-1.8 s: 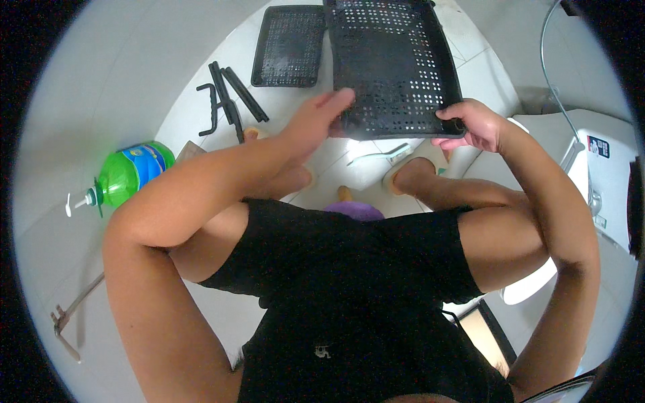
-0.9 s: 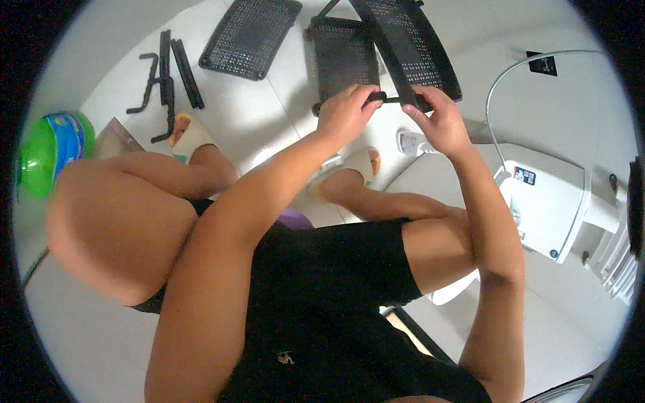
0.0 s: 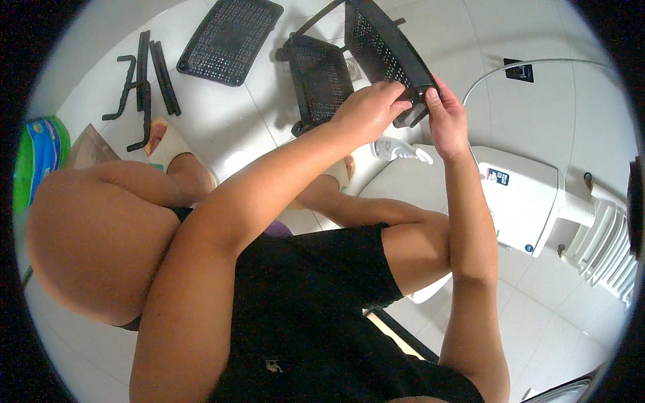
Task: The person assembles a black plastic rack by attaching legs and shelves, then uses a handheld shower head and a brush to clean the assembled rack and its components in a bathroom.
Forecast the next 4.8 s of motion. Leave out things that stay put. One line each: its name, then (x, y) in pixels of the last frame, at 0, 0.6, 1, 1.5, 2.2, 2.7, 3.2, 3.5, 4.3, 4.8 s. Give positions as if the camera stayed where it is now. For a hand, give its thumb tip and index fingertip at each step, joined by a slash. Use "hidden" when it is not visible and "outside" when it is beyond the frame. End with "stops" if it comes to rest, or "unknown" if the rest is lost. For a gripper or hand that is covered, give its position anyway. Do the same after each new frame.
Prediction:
black plastic rack: (358, 65) (360, 57) (355, 49) (348, 42) (338, 28) (342, 33) (346, 33) (350, 40) (299, 43) (321, 50)
left hand: (408, 106)/(397, 95) (397, 111)/(388, 99) (374, 117)/(368, 105) (316, 86)/(308, 82) (353, 95)/(350, 85) (350, 81)/(341, 74) (347, 93)/(338, 84) (333, 99)/(327, 89) (319, 88)/(306, 64) (372, 65)/(367, 55)
right hand: (429, 89)/(423, 75) (406, 103)/(416, 77) (372, 113)/(375, 84) (397, 94)/(393, 87) (353, 92)/(349, 80) (346, 86)/(343, 74) (345, 94)/(341, 85) (336, 107)/(333, 97) (358, 69)/(361, 60) (358, 61)/(353, 57)

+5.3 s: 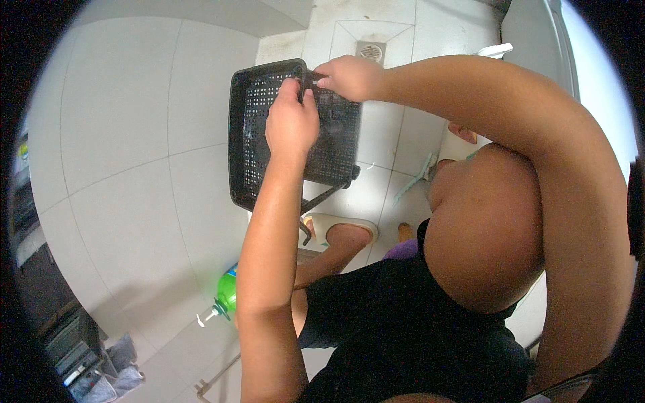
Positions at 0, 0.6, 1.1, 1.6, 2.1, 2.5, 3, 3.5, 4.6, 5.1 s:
black plastic rack: (292, 139) (290, 139) (291, 137) (289, 138) (296, 134) (282, 156) (281, 158) (276, 156) (286, 132) (292, 145)
left hand: (309, 91)/(301, 88) (309, 91)/(299, 87) (308, 89)/(300, 85) (311, 94)/(303, 95) (254, 131)/(244, 116) (282, 221)/(290, 212) (314, 185)/(318, 182) (308, 201)/(306, 188) (250, 203)/(256, 190) (375, 127)/(368, 129)
right hand: (320, 84)/(320, 80) (318, 83)/(320, 79) (321, 84)/(322, 76) (320, 86)/(322, 80) (325, 67)/(325, 56) (286, 84)/(277, 68) (311, 181)/(293, 194) (310, 181)/(294, 194) (330, 123)/(349, 116) (327, 108)/(353, 115)

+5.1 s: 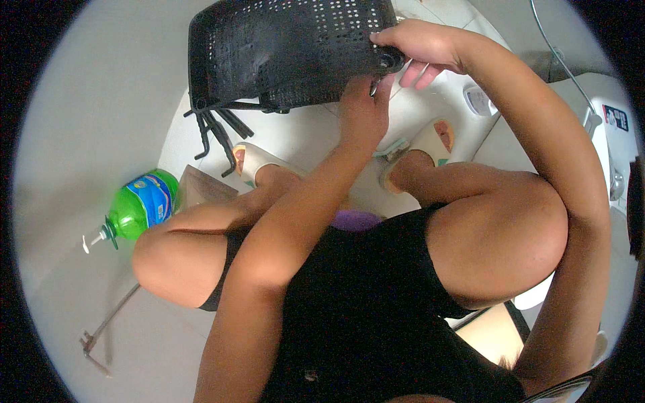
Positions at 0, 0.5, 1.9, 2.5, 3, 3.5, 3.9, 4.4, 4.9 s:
black plastic rack: (292, 50) (293, 54) (301, 61) (308, 60) (305, 60) (301, 60) (299, 57) (277, 55) (286, 55)
left hand: (392, 83)/(379, 81) (393, 74)/(386, 73) (387, 72)/(386, 66) (393, 76)/(386, 71) (397, 77)/(389, 69) (390, 68)/(383, 65) (388, 71)/(379, 71) (335, 131)/(328, 116) (309, 73)/(282, 73)
right hand: (371, 34)/(380, 59) (379, 41)/(382, 60) (386, 38)/(383, 55) (390, 28)/(391, 49) (388, 39)/(389, 57) (385, 31)/(385, 49) (381, 34)/(380, 53) (393, 24)/(391, 32) (357, 43)/(354, 32)

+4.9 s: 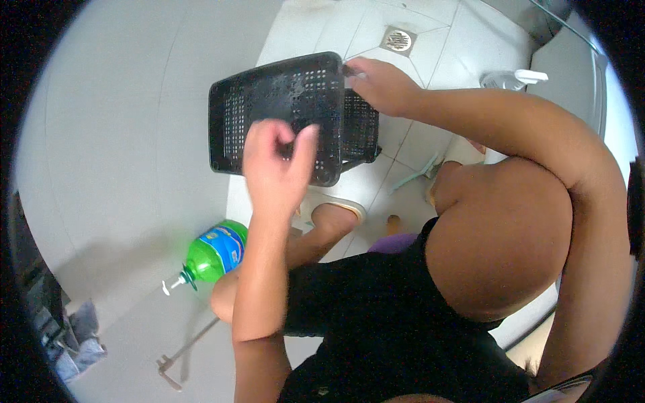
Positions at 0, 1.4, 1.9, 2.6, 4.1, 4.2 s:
black plastic rack: (294, 116) (286, 132) (284, 137) (301, 115) (260, 138) (259, 138)
left hand: (307, 136)/(286, 142) (351, 117)/(343, 119) (303, 171)/(278, 168) (301, 173)/(315, 161) (282, 129)/(301, 130) (284, 130)/(304, 132)
right hand: (349, 83)/(344, 72) (356, 96)/(347, 87) (318, 56)/(345, 74) (357, 93)/(371, 108) (252, 95)/(236, 70) (251, 102)/(234, 79)

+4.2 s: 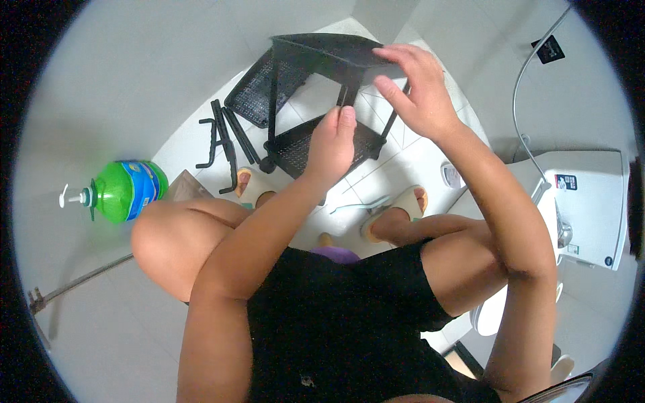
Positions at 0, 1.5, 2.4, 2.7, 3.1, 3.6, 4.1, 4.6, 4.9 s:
black plastic rack: (335, 101) (366, 114) (341, 87) (361, 64) (362, 82) (343, 95) (366, 111) (339, 93) (332, 76)
left hand: (354, 111)/(352, 122) (346, 97)/(349, 101) (308, 77)/(277, 62) (324, 93)/(322, 94) (377, 126)/(368, 119) (382, 141)/(365, 140) (341, 91)/(333, 99) (362, 133)/(355, 125) (364, 117)/(356, 102)
right hand: (381, 79)/(384, 56) (433, 102)/(433, 94) (434, 91)/(429, 78) (461, 85)/(452, 71) (353, 105)/(381, 105) (393, 101)/(405, 101) (429, 121)/(425, 91) (383, 106)/(396, 63) (403, 83)/(394, 82)

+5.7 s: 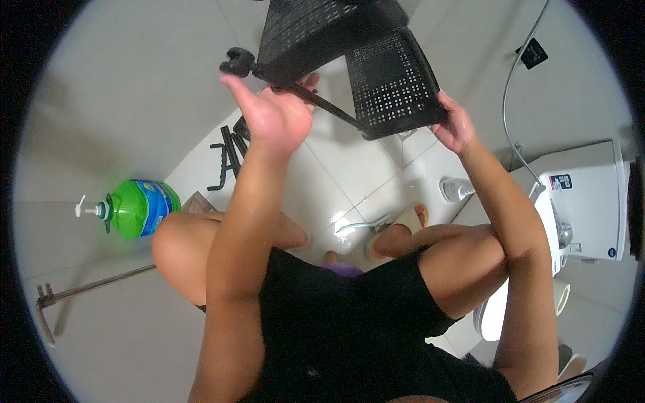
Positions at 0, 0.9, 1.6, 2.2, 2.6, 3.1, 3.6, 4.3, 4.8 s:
black plastic rack: (348, 58) (358, 89) (362, 100) (387, 119) (411, 112) (409, 90) (413, 126) (398, 122) (363, 122)
pair of black plastic rods: (241, 146) (241, 146) (241, 146) (241, 146) (241, 146) (241, 146) (241, 146) (248, 153) (266, 56)
left hand: (228, 79)/(292, 58) (307, 89)/(314, 85) (311, 99)/(317, 93) (314, 150)/(345, 167) (335, 157)/(340, 170) (302, 163)/(315, 172) (319, 160)/(317, 163) (274, 182)/(267, 179) (288, 83)/(289, 89)
right hand: (440, 91)/(426, 88) (441, 69)/(430, 73) (427, 76)/(406, 79) (425, 108)/(420, 98) (382, 163)/(385, 150) (351, 177)/(356, 169) (370, 187)/(373, 184) (383, 131)/(382, 95) (365, 167)/(339, 146)

